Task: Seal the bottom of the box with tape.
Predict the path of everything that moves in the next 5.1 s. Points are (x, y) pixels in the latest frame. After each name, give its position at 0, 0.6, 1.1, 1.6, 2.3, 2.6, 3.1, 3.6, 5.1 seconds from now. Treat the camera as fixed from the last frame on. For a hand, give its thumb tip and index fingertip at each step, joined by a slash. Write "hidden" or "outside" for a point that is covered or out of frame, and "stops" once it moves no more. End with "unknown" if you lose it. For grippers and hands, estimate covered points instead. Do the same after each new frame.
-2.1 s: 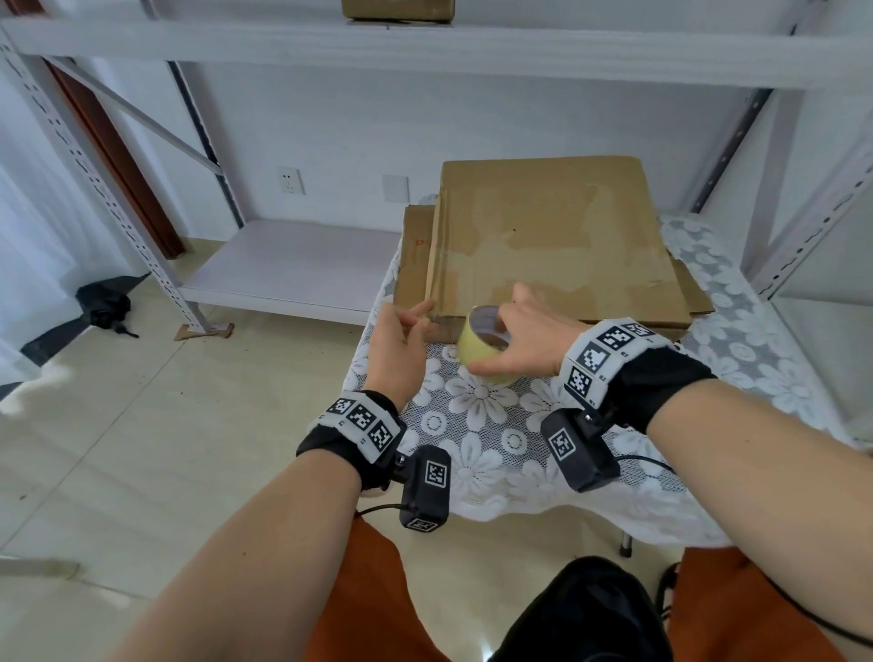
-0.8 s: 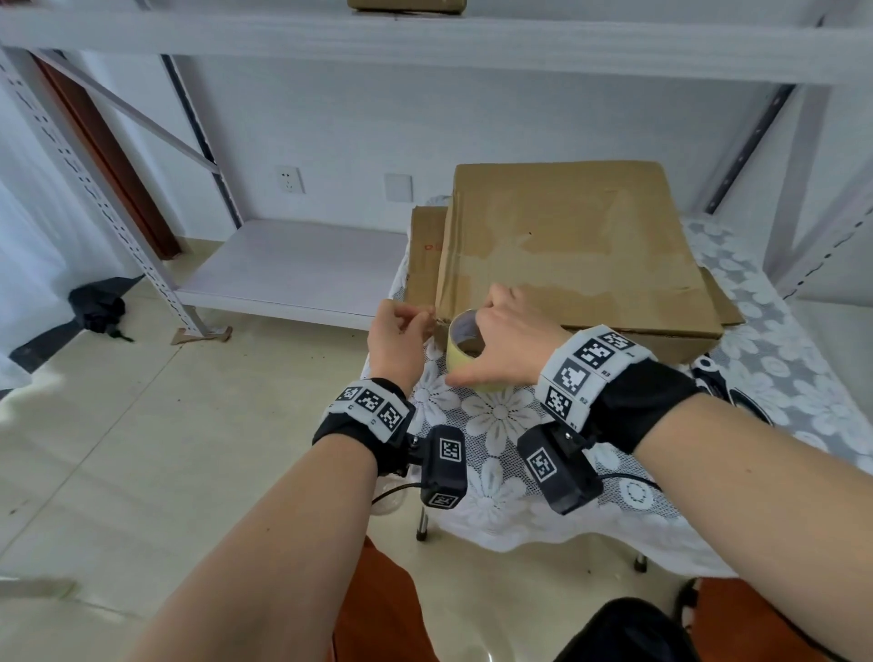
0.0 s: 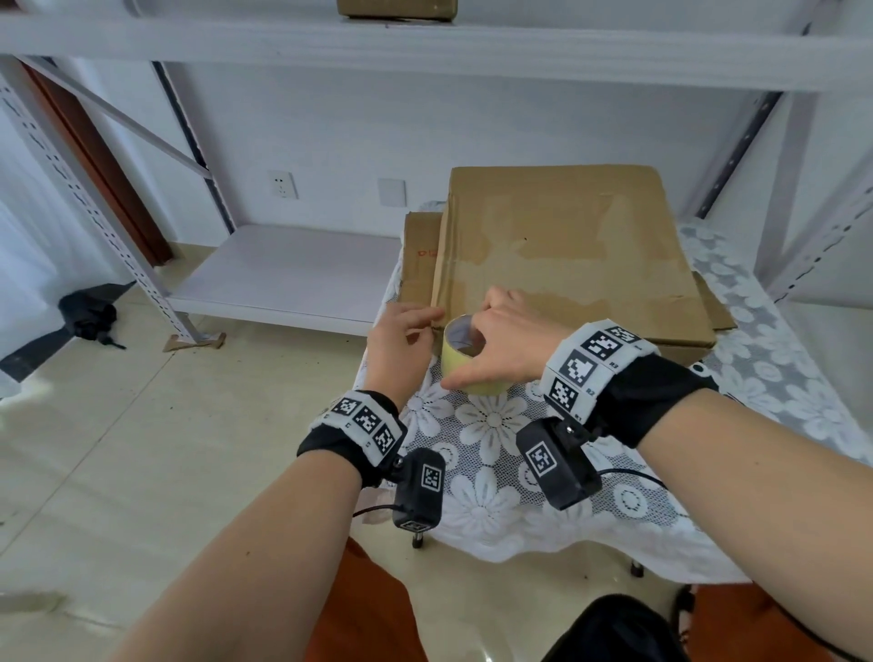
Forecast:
roll of yellowish clear tape: (471, 352) (476, 349) (476, 350) (482, 346) (507, 346) (512, 347) (531, 344) (543, 340) (561, 362)
left hand: (425, 327)/(443, 309) (442, 342)/(463, 303) (464, 333)/(471, 302) (455, 331)/(461, 301) (458, 343)/(459, 300) (453, 343)/(459, 299) (453, 342)/(460, 297) (454, 344)/(460, 298) (530, 326)/(481, 297)
right hand: (437, 383)/(480, 352) (447, 371)/(498, 372) (470, 384)/(505, 374) (470, 363)/(515, 357) (491, 353)/(529, 354) (495, 351)/(528, 359) (501, 344)/(527, 344) (521, 338)/(561, 344) (526, 324)/(563, 331)

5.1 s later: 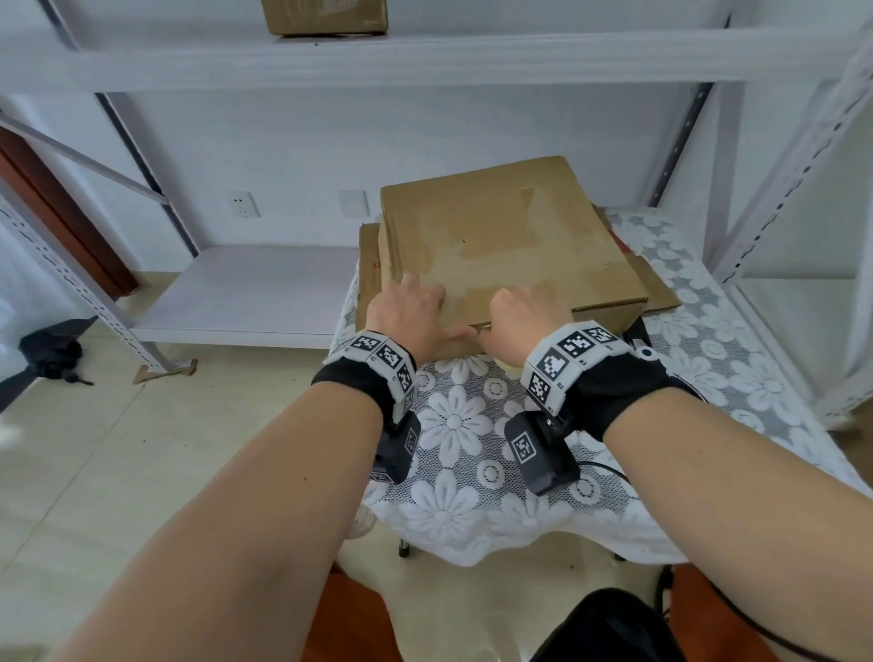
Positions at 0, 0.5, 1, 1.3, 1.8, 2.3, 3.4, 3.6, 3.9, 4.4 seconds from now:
roll of yellowish clear tape: (507, 362) (510, 350) (542, 323) (575, 313) (626, 295) (630, 298) (631, 297) (626, 299) (625, 299) (620, 318)
left hand: (478, 329)/(431, 304) (478, 330)/(475, 296) (475, 331)/(473, 292) (471, 333)/(467, 299) (462, 334)/(473, 285) (473, 332)/(486, 289) (518, 319)/(506, 288) (523, 318)/(508, 297) (542, 313)/(509, 292) (554, 315)/(524, 297)
right hand: (472, 328)/(506, 332) (499, 369)/(503, 362) (525, 343)/(530, 345) (549, 331)/(561, 341) (588, 314)/(599, 336) (596, 326)/(611, 342) (599, 320)/(599, 341) (596, 317)/(590, 330) (598, 315)/(588, 328) (599, 363)/(608, 361)

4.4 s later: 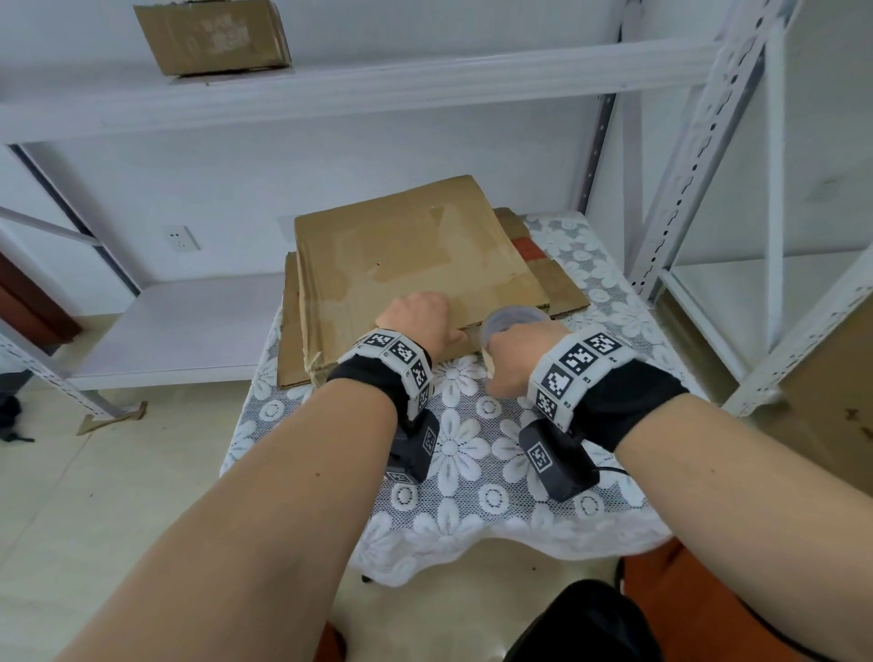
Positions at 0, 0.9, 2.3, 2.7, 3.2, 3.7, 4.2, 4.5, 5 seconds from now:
large flat brown cardboard box: (412, 270) (416, 274) (415, 278) (416, 276) (416, 275) (409, 263) (392, 298) (393, 303) (391, 305)
roll of yellowish clear tape: (514, 330) (565, 303) (591, 290) (589, 281) (581, 274) (586, 272) (573, 316) (572, 324) (567, 309)
left hand: (464, 330)/(435, 315) (452, 322)/(453, 318) (464, 322)/(463, 316) (461, 323)/(460, 318) (464, 323)/(463, 318) (535, 328)/(533, 265) (534, 368)/(529, 315) (529, 372)/(521, 321) (523, 369)/(519, 316)
right hand: (499, 375)/(508, 372) (540, 326)/(551, 319) (561, 317)/(572, 329) (558, 305)/(572, 314) (543, 306)/(569, 312) (544, 304)/(566, 309) (540, 346)/(555, 361) (563, 352)/(553, 360) (544, 332)/(545, 342)

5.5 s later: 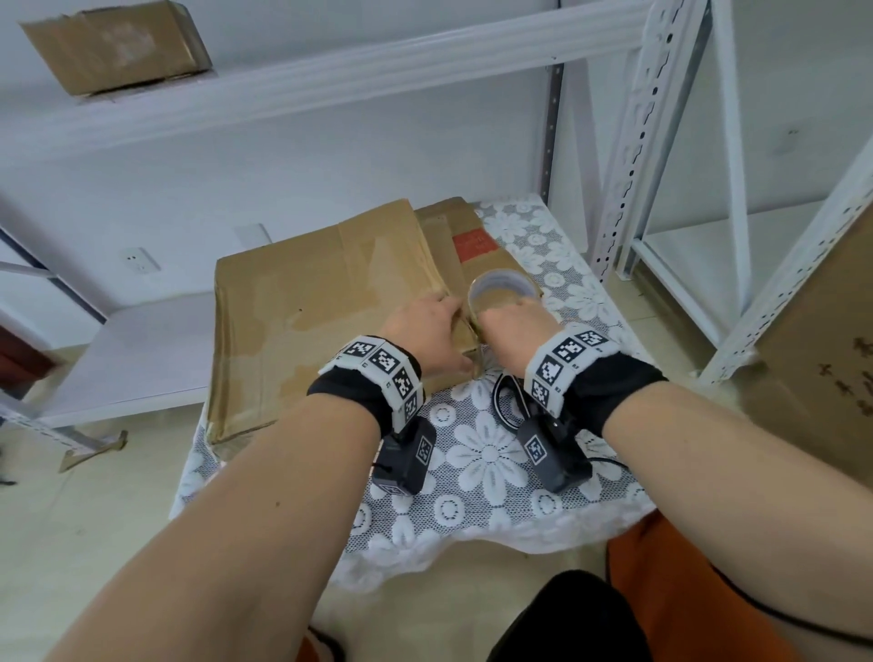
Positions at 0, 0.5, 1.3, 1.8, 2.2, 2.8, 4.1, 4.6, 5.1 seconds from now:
roll of yellowish clear tape: (502, 299) (515, 303) (576, 326) (573, 448) stops
black and white scissors: (509, 394) (509, 394) (509, 394) (543, 384) (595, 386) (588, 408) (493, 347) (513, 326) (550, 316)
left hand: (478, 364)/(459, 304) (488, 345)/(450, 312) (489, 326)/(456, 304) (476, 329)/(454, 312) (479, 331)/(453, 309) (484, 329)/(453, 310) (477, 362)/(458, 321) (481, 359)/(459, 313) (502, 347)/(473, 306)
right hand: (494, 331)/(491, 338) (496, 341)/(492, 343) (536, 330)/(556, 337) (536, 387)/(550, 382) (593, 386)/(620, 387) (585, 394)/(620, 378) (503, 280)/(533, 283) (534, 267)/(552, 292) (567, 294)/(575, 272)

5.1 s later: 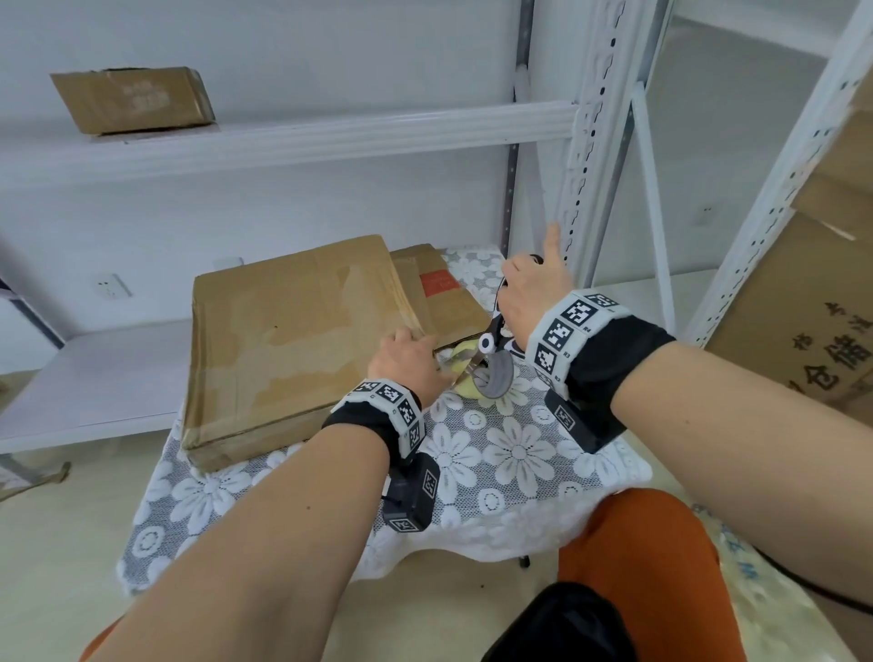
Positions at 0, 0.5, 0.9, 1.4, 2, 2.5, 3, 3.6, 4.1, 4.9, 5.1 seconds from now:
roll of yellowish clear tape: (482, 371) (482, 371) (482, 371) (482, 371) (482, 371) (461, 329) (469, 329) (475, 333) (478, 328) (514, 300) (500, 327)
black and white scissors: (492, 336) (497, 342) (492, 340) (532, 309) (531, 346) (506, 389) stops
left hand: (457, 367)/(434, 333) (446, 355)/(434, 348) (440, 360)/(435, 349) (444, 360)/(437, 352) (443, 358)/(434, 356) (442, 358)/(437, 357) (446, 354)/(438, 351) (453, 348)/(431, 356) (446, 354)/(434, 355) (446, 365)/(431, 358) (445, 368)/(431, 360)
right hand: (507, 320)/(516, 305) (524, 303)/(539, 326) (518, 307)/(541, 325) (559, 309)/(581, 295) (513, 348)/(543, 362) (486, 335)/(482, 305) (492, 325)/(480, 315) (501, 322)/(487, 312) (481, 324)/(472, 307) (500, 310)/(522, 295) (482, 358)/(486, 324)

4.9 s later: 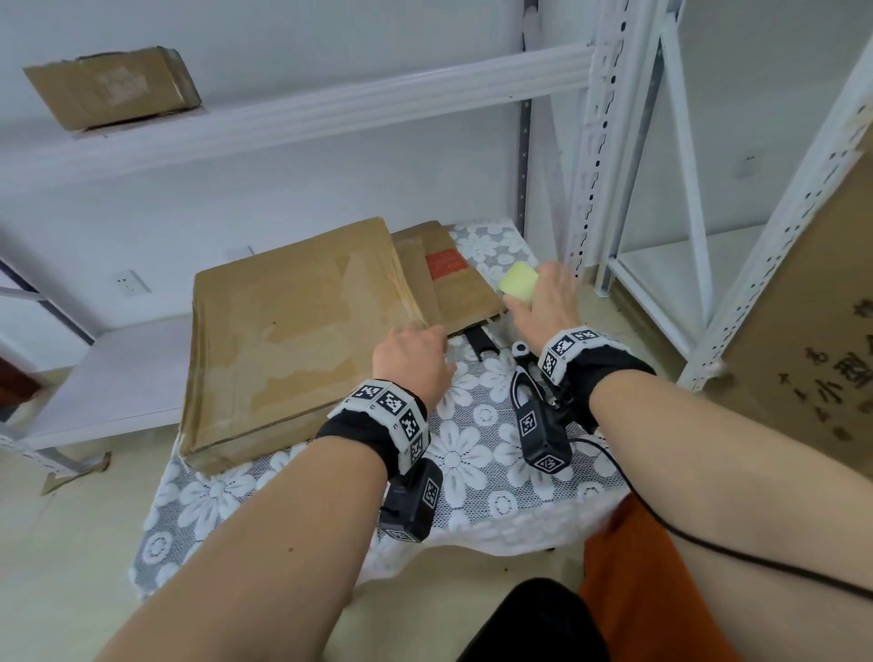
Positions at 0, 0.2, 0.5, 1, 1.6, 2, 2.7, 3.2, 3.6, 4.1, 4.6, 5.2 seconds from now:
roll of yellowish clear tape: (521, 284) (509, 314) (512, 314) stops
left hand: (452, 356)/(437, 349) (452, 359)/(436, 351) (445, 372)/(434, 332) (440, 375)/(432, 311) (447, 364)/(432, 325) (445, 360)/(429, 317) (442, 364)/(426, 323) (444, 365)/(429, 319) (443, 365)/(428, 317) (370, 395)/(354, 341) (343, 402)/(333, 361) (346, 401)/(334, 365)
right hand: (510, 293)/(535, 274) (493, 345)/(496, 308) (481, 321)/(471, 309) (456, 365)/(455, 357) (443, 348)/(443, 336) (473, 324)/(468, 322) (442, 350)/(443, 350) (440, 355)/(444, 358) (449, 363)/(449, 368) (418, 339)/(436, 350) (363, 402)/(362, 395) (369, 414)/(365, 364)

